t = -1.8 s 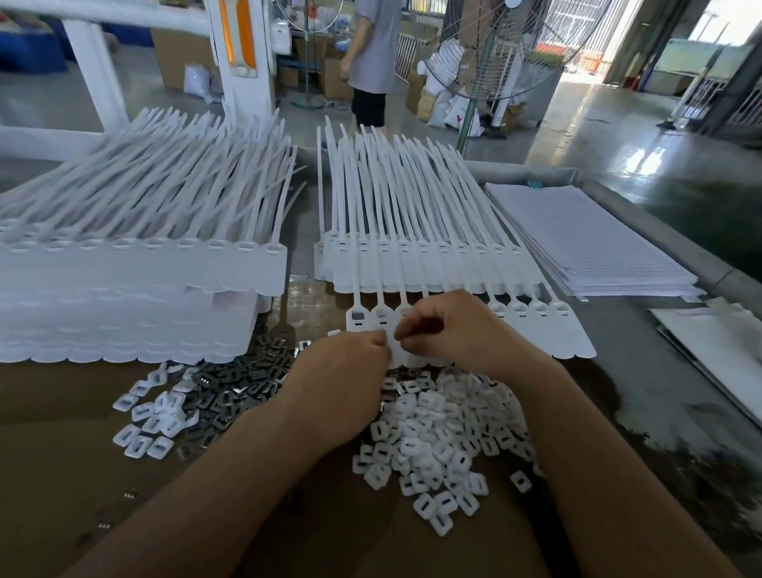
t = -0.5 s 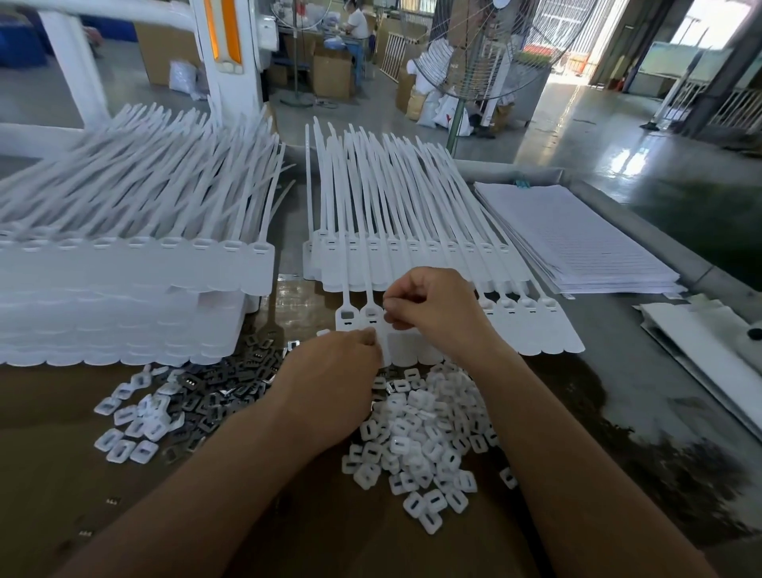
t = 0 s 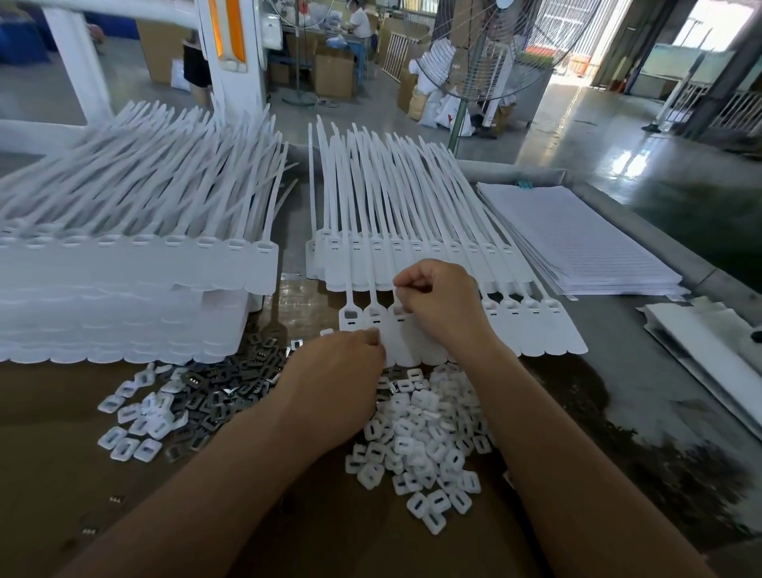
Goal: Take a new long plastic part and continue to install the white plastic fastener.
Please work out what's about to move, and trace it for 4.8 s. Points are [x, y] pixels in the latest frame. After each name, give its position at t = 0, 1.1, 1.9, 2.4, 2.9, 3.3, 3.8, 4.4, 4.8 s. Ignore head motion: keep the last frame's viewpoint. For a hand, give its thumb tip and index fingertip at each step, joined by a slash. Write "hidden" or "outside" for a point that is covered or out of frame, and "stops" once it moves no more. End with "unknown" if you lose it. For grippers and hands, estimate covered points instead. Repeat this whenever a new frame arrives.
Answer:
small metal locking clip: [396, 292] hidden [368, 313] stops
right hand: [395, 288]/[390, 284] [392, 363]/[392, 363] [374, 309]/[359, 310] [374, 303]/[369, 302] [382, 357]/[375, 352] [388, 353]/[380, 341] [390, 315]/[386, 314] [400, 302]/[385, 300] [408, 319]/[387, 308]

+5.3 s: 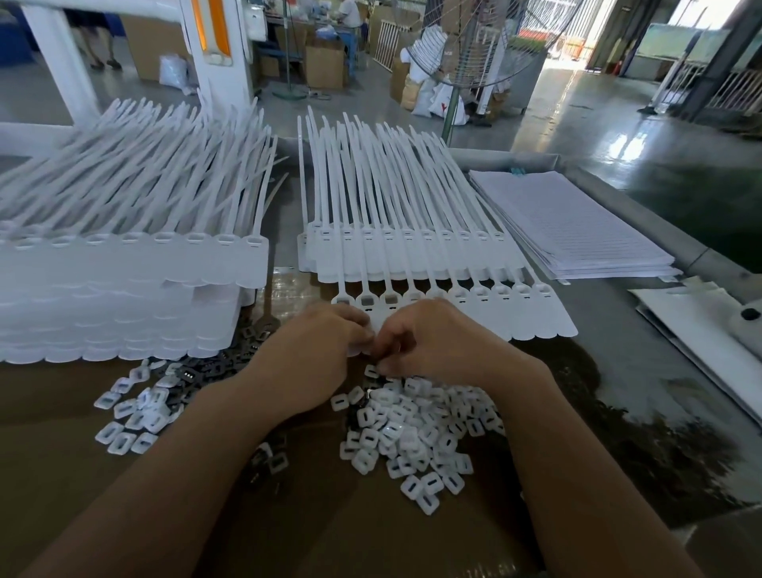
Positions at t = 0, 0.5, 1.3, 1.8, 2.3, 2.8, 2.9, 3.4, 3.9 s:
small metal locking clip: hidden hidden hidden [395, 361] [398, 323] [389, 293] [389, 296] [389, 300] [394, 302]
left hand: [336, 338]/[386, 329] [336, 336]/[382, 319] [343, 345]/[384, 319] [344, 340]/[385, 317] [346, 345]/[385, 316] [346, 343]/[385, 322] [348, 343]/[385, 324] [354, 348]/[385, 329] [355, 348]/[390, 322]
right hand: [372, 369]/[364, 359] [396, 387]/[381, 372] [401, 333]/[407, 339] [397, 366]/[383, 356] [390, 321]/[396, 330] [386, 287]/[385, 294] [386, 287]/[380, 295] [386, 294]/[379, 297] [402, 300]/[395, 298]

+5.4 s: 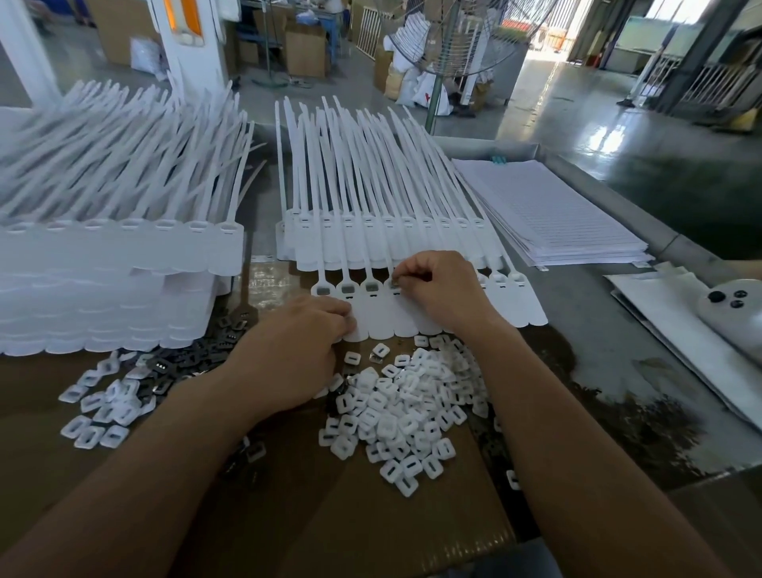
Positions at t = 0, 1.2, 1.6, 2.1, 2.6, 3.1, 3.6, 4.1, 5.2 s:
small metal locking clip: hidden [375, 356] [373, 360] [386, 329] [422, 273] [417, 283] stops
left hand: [335, 331]/[368, 304] [334, 339]/[369, 308] [336, 339]/[367, 315] [331, 338]/[366, 302] [329, 339]/[366, 304] [328, 338]/[368, 305] [324, 327]/[365, 303] [322, 322]/[362, 312] [330, 326]/[362, 320]
right hand: [397, 276]/[386, 277] [371, 354]/[364, 345] [368, 359]/[362, 357] [380, 326]/[387, 325] [422, 267]/[418, 266] [414, 276]/[408, 282] [415, 269]/[409, 269] [350, 376]/[341, 368] [360, 376]/[340, 376]

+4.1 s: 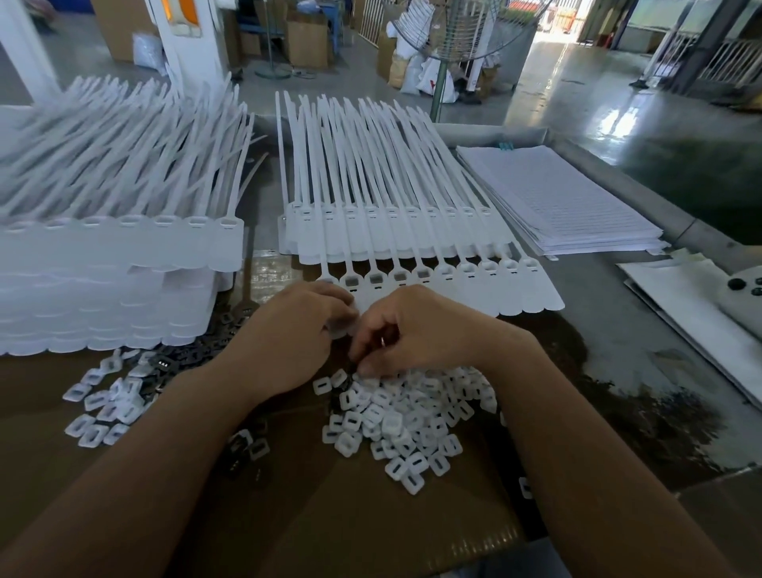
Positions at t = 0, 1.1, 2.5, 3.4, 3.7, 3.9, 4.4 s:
small metal locking clip: hidden [363, 371] [444, 271] stops
left hand: [325, 315]/[365, 304] [332, 319]/[366, 313] [331, 315]/[369, 296] [326, 315]/[366, 294] [320, 313]/[366, 295] [320, 315]/[367, 301] [332, 324]/[362, 327]
right hand: [353, 370]/[344, 362] [363, 370]/[344, 370] [446, 264]/[439, 271] [446, 255]/[439, 252] [367, 348]/[356, 340] [356, 366]/[348, 358] [352, 361]/[340, 362]

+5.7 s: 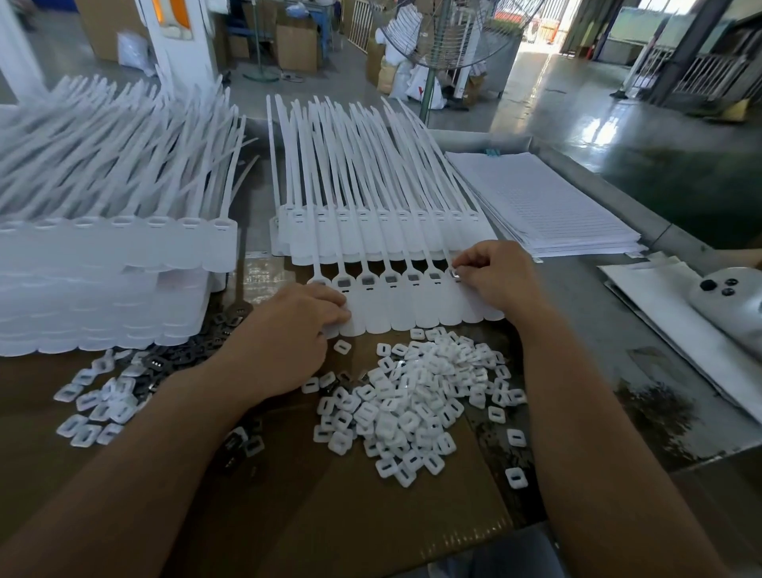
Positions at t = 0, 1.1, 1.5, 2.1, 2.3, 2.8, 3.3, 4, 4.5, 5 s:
left hand: [320, 314]/[359, 294] [319, 315]/[358, 295] [317, 315]/[358, 295] [319, 311]/[358, 293] [320, 312]/[359, 294] [320, 311]/[359, 292] [322, 314]/[361, 293] [320, 313]/[359, 293] [312, 309]/[354, 299] [319, 318]/[357, 314]
right hand: [453, 267]/[450, 265] [484, 268]/[453, 264] [468, 265]/[456, 256] [461, 262]/[453, 252] [454, 267]/[444, 257] [467, 259]/[457, 253] [454, 268]/[444, 269] [461, 247]/[452, 245] [346, 359]/[333, 353] [338, 368]/[321, 368]

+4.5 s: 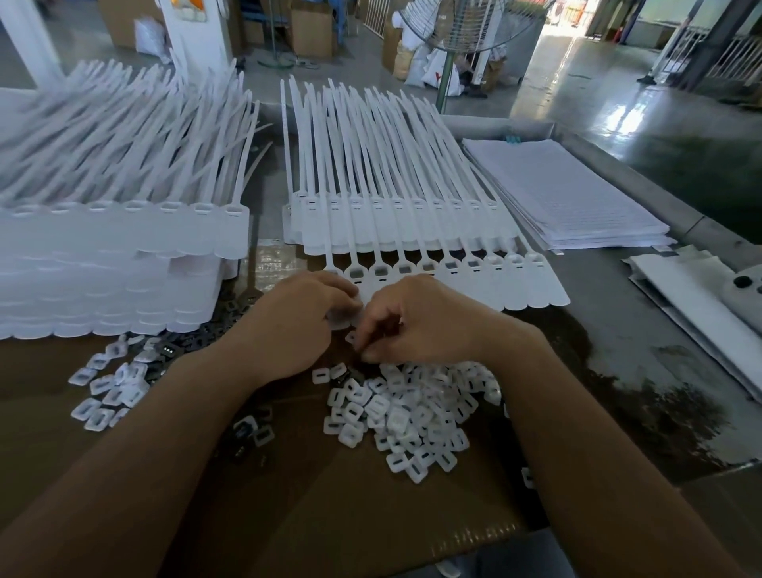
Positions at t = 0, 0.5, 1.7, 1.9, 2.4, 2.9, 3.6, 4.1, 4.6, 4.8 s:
small metal locking clip: hidden hidden [374, 341] [377, 337] [454, 251] [492, 259] [488, 265] [490, 264] stops
left hand: [326, 301]/[368, 292] [332, 311]/[371, 307] [332, 309]/[371, 290] [333, 308]/[372, 290] [331, 308]/[372, 290] [331, 304]/[372, 285] [336, 302]/[373, 285] [333, 307]/[372, 289] stops
right hand: [359, 353]/[347, 347] [351, 362]/[334, 362] [371, 342]/[371, 340] [372, 341]/[370, 340] [458, 248]/[447, 246] [494, 258]/[487, 256] [487, 262]/[480, 261] [488, 256]/[488, 252] [378, 345]/[385, 344] [380, 360]/[381, 351]

